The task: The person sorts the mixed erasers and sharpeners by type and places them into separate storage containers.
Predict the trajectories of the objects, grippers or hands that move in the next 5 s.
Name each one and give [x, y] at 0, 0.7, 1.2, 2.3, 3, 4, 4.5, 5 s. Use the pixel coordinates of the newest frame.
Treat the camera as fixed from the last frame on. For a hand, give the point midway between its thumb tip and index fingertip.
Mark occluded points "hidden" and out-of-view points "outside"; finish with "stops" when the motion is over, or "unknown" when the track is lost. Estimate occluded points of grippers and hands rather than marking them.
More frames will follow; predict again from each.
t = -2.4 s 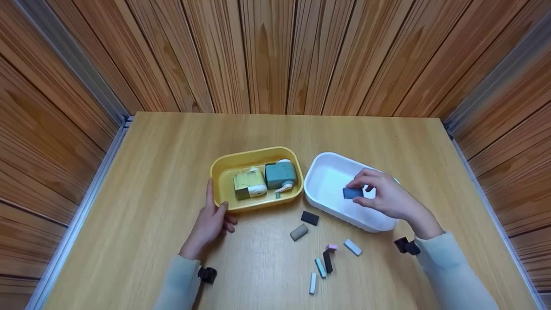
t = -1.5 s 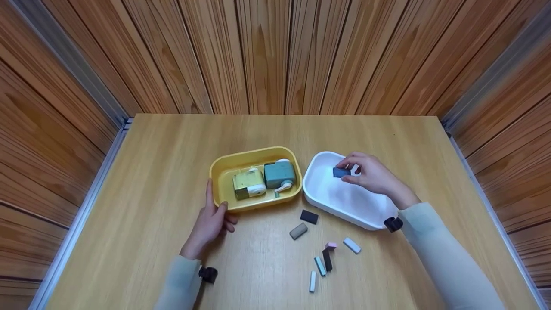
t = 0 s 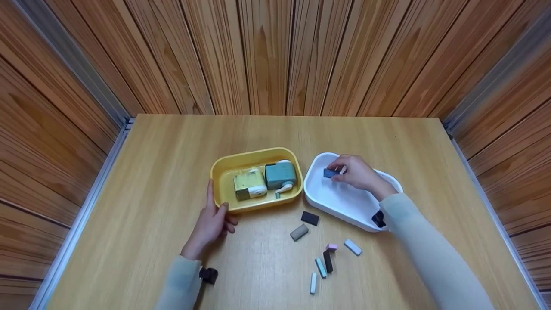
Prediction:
blue eraser: [331, 173] [323, 189] stops
right hand: [333, 175] [325, 190] [325, 192] [336, 179] [343, 194] [341, 231] [338, 237] [336, 240]

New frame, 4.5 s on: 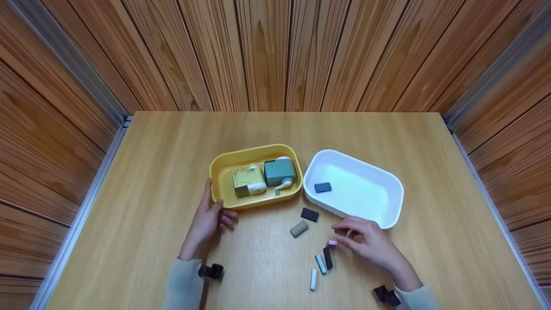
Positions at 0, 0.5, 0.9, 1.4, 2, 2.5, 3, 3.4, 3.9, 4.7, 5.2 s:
pink eraser: [331, 244] [331, 244] [333, 243] [332, 243] [334, 241] [337, 235] [341, 226] [344, 218] [345, 206] [344, 179] [336, 170]
right hand: [338, 234] [336, 236] [332, 243] [333, 244] [334, 241] [337, 235] [343, 225] [348, 219] [351, 206] [352, 178] [344, 168]

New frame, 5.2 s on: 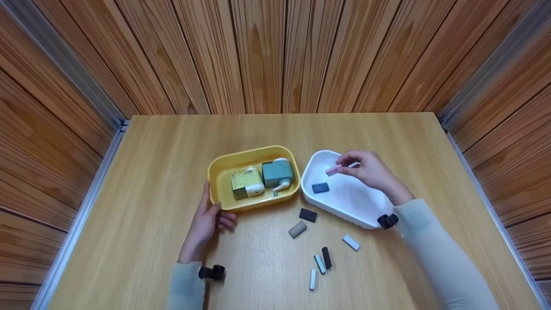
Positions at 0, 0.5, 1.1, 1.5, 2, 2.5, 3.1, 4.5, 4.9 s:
pink eraser: [333, 170] [328, 166] [324, 171] [321, 178] stops
right hand: [341, 168] [336, 164] [331, 169] [328, 175] [328, 175] [332, 172] [334, 166] [336, 209] [334, 228]

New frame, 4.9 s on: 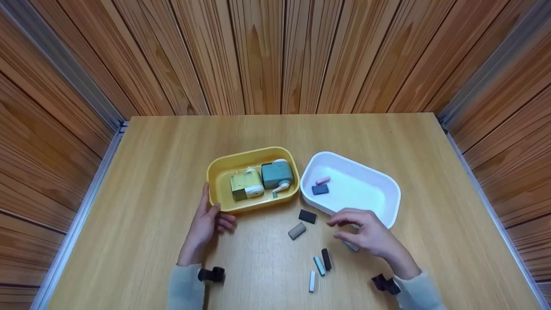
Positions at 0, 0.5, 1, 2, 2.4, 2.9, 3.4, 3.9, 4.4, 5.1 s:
black eraser: [326, 259] [326, 259] [326, 259] [328, 254] [330, 245] [332, 237] [339, 222] [344, 204] [344, 189] [337, 175]
right hand: [334, 229] [328, 248] [326, 260] [329, 255] [332, 245] [334, 235] [341, 222] [347, 204] [349, 189] [340, 174]

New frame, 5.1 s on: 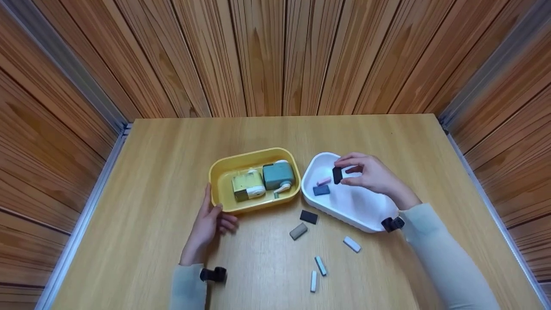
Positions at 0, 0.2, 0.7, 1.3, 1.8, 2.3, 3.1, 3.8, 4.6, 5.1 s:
black eraser: [337, 175] [335, 172] [327, 175] [323, 180] [324, 180] [327, 184] stops
right hand: [340, 174] [339, 171] [332, 174] [327, 177] [330, 178] [332, 175] [333, 170] [331, 181] [327, 214] [324, 241]

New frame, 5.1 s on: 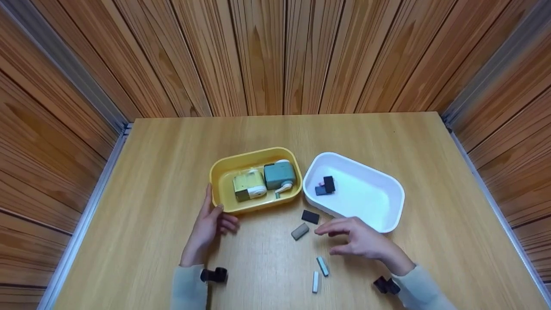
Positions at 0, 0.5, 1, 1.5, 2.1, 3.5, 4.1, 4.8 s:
light teal eraser: [323, 266] [323, 266] [323, 266] [324, 267] [323, 266] [334, 230] [342, 204] [341, 179]
right hand: [326, 242] [324, 259] [325, 263] [324, 268] [324, 266] [337, 228] [348, 206] [345, 180]

